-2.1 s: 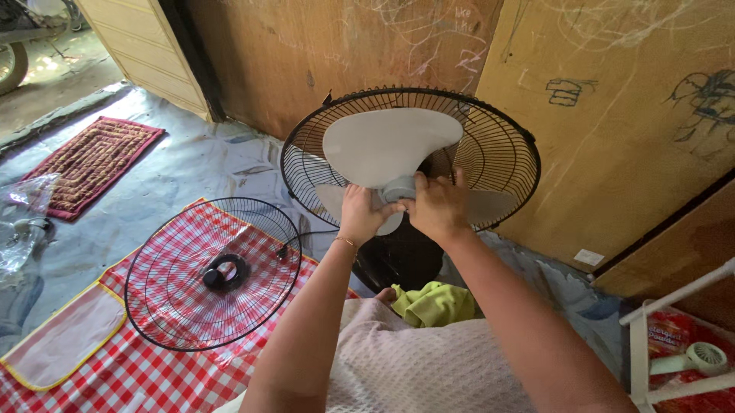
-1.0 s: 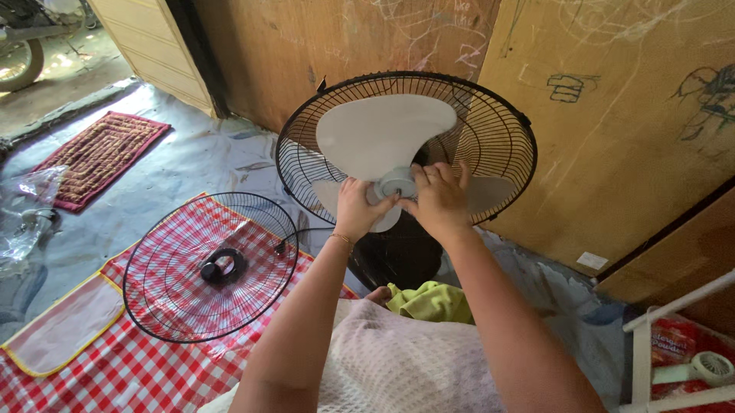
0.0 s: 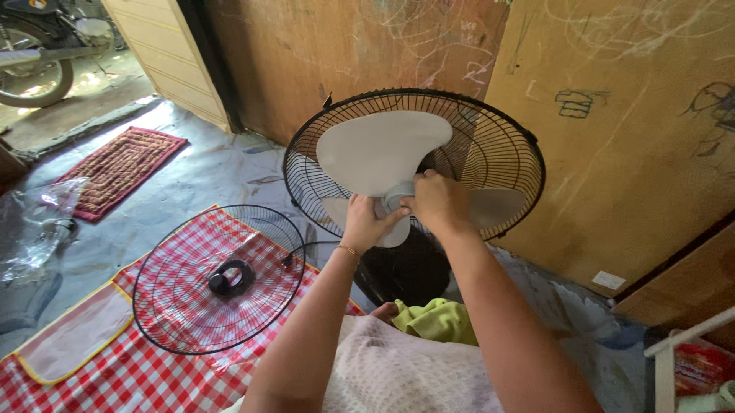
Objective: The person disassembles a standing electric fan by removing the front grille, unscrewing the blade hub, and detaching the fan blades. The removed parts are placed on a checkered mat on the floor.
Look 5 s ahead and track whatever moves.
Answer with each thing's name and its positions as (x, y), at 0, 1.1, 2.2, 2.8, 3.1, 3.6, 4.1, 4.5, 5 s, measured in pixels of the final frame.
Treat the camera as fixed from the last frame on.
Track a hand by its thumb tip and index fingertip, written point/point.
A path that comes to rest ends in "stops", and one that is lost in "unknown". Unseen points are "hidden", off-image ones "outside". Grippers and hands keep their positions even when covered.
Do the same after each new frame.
black electric fan with rear grille: (411, 194) (411, 194) (411, 194) (411, 194) (411, 194) (411, 194) (410, 190) (413, 188) (408, 179)
white three-blade fan propeller: (400, 195) (406, 196) (416, 199) (413, 200) (416, 200) (406, 204) (407, 194) stops
left hand: (406, 213)/(387, 188) (403, 212)/(386, 192) (405, 212)/(392, 187) (403, 215)/(394, 194) (405, 214)/(392, 192) (320, 190)/(294, 178) (303, 195)/(296, 183) (301, 201)/(296, 204) (318, 223)/(315, 226)
right hand: (400, 199)/(420, 188) (398, 208)/(424, 179) (411, 212)/(425, 185) (410, 215)/(423, 186) (410, 213)/(425, 183) (400, 223)/(428, 176) (410, 243)/(419, 248) (421, 247)/(437, 240) (421, 231)/(432, 226)

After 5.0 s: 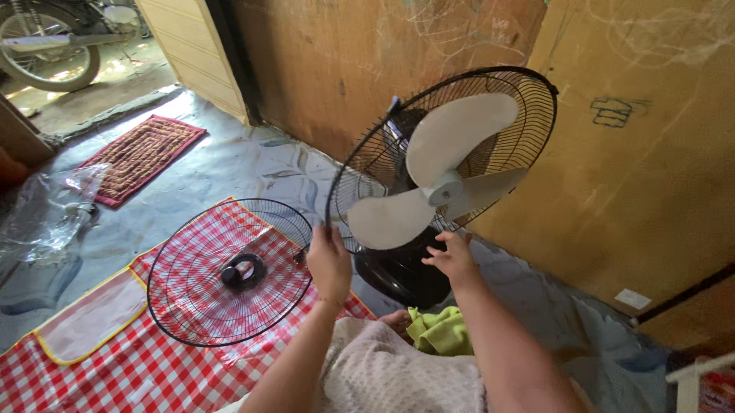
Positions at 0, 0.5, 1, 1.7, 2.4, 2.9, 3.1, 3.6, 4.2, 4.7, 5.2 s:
black electric fan with rear grille: (430, 185) (436, 194) (442, 204) (427, 201) (412, 196) (418, 194) (419, 190) (426, 191) (424, 191) (418, 191) (426, 191)
white three-blade fan propeller: (442, 189) (442, 189) (450, 240) (432, 237) (401, 218) (380, 213) (387, 209) (385, 208) (391, 207) (357, 210) (403, 205)
left hand: (336, 228)/(332, 230) (362, 266)/(356, 270) (389, 291)/(358, 267) (375, 284)/(361, 260) (416, 315)/(409, 300) (385, 225)/(394, 217) (379, 223)/(389, 214) (376, 224)/(389, 215) (371, 223)/(384, 214) stops
right hand: (439, 238)/(450, 233) (449, 225)/(460, 233) (449, 213)/(490, 194) (442, 206)/(462, 196) (442, 196)/(436, 194) (443, 201)/(443, 209) (453, 203)/(446, 203) (463, 198)/(454, 198) (477, 196)/(463, 193) (470, 198)/(461, 205) (478, 185)/(469, 187)

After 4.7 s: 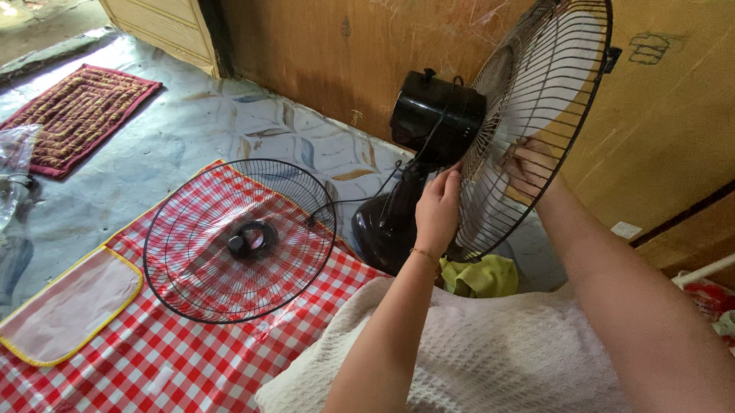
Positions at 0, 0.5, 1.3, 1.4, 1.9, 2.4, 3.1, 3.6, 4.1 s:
black electric fan with rear grille: (471, 141) (472, 142) (471, 142) (472, 143) (470, 143) (450, 146) (457, 136) (491, 128) (461, 134)
white three-blade fan propeller: (510, 149) (508, 149) (508, 150) (508, 150) (507, 151) (474, 155) (474, 136) (504, 130) (468, 135)
left hand: (453, 174)/(458, 166) (454, 173)/(460, 165) (454, 172)/(458, 166) (454, 172)/(458, 164) (437, 175)/(434, 162) (516, 261)/(514, 246) (401, 220)/(400, 204) (512, 163)/(507, 143) (410, 237)/(412, 208)
right hand: (533, 145)/(528, 152) (523, 134)/(514, 136) (515, 136)/(501, 133) (513, 138)/(499, 135) (523, 139)/(507, 148) (487, 135)/(481, 139) (472, 156)/(466, 154) (485, 123)/(456, 132) (464, 138)/(472, 138)

